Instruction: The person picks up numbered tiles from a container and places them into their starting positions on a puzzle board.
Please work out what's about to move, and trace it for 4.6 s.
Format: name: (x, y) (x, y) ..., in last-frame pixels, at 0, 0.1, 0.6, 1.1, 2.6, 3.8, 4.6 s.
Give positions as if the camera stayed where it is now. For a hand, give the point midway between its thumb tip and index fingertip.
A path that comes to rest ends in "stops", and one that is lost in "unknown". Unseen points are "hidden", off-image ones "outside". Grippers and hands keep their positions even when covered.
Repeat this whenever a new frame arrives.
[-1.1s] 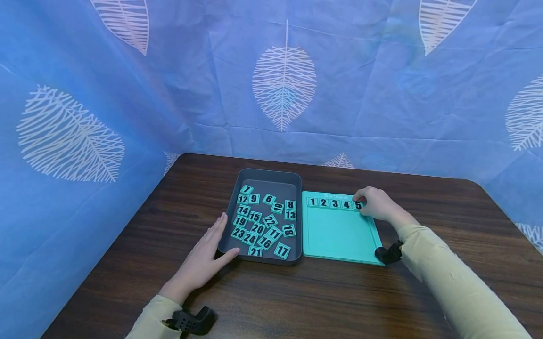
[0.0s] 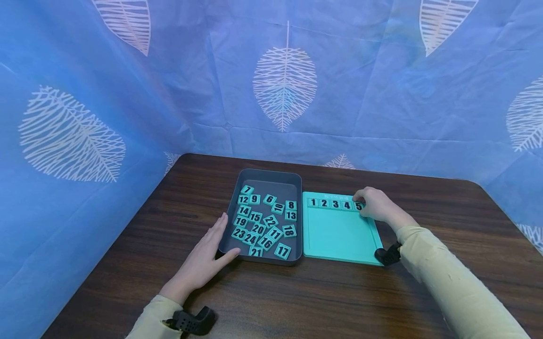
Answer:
teal number 6 tile: (269, 200) (269, 200) (269, 200) (269, 200) (269, 199) (303, 193) (317, 213)
right hand: (362, 206) (361, 205) (321, 189) (288, 191) (276, 202) (310, 194) (324, 213)

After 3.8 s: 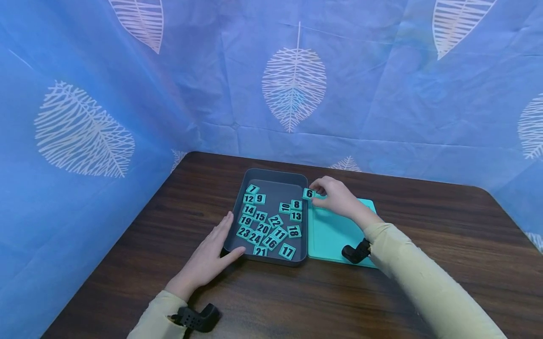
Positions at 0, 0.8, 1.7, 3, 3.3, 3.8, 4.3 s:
teal number 6 tile: (309, 194) (323, 215) (319, 212) stops
right hand: (316, 195) (330, 215) (327, 214) (302, 187) (289, 179) (264, 178) (258, 184)

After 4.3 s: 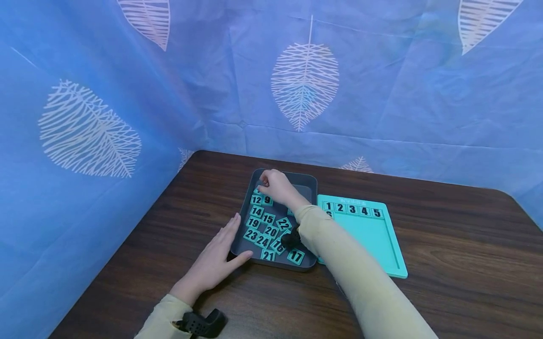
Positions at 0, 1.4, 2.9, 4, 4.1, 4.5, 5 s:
teal number 7 tile: (258, 191) (262, 191) (314, 196) (346, 218) stops
right hand: (265, 185) (268, 191) (322, 197) (354, 217) stops

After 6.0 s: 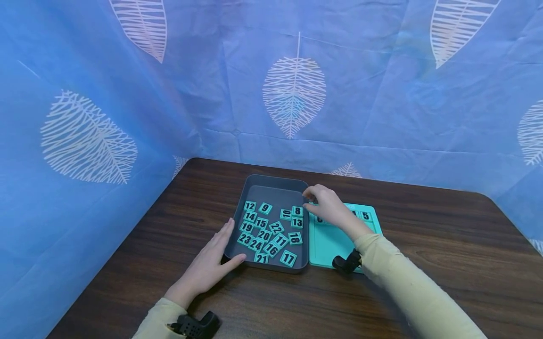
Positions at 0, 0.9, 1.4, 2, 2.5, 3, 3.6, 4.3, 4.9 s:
teal number 8 tile: (298, 211) (296, 210) (295, 210) (299, 201) (321, 205) (337, 213) (344, 219) stops
right hand: (309, 202) (299, 208) (298, 209) (300, 200) (322, 205) (339, 212) (347, 219) stops

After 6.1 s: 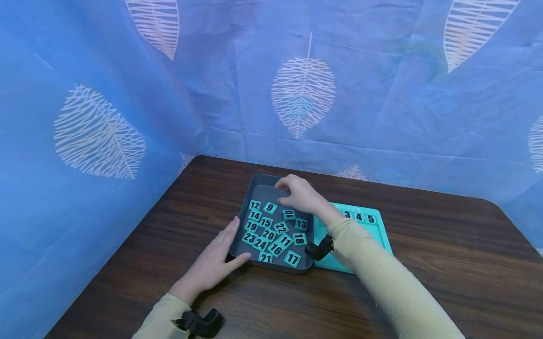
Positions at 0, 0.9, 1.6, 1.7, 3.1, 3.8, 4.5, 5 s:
teal number 9 tile: (270, 208) (269, 207) (276, 201) (279, 200) (360, 223) (361, 226) hidden hidden
right hand: (283, 195) (273, 206) (280, 201) (282, 200) (364, 222) (364, 226) (351, 214) (310, 203)

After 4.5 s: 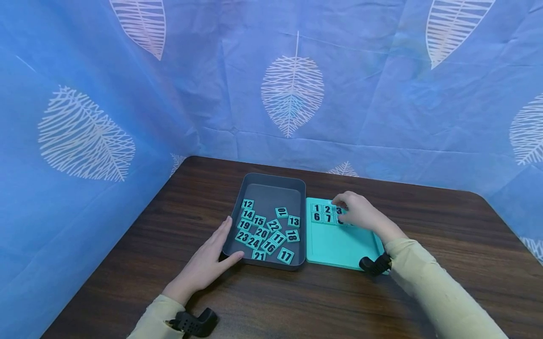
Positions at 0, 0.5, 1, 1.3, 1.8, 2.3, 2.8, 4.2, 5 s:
teal number 10 tile: (282, 212) (282, 212) (282, 212) (282, 212) (280, 215) (280, 212) (299, 209) (366, 223) (366, 222)
right hand: (342, 210) (302, 200) (288, 204) (286, 208) (285, 212) (287, 211) (306, 210) (372, 223) (373, 223)

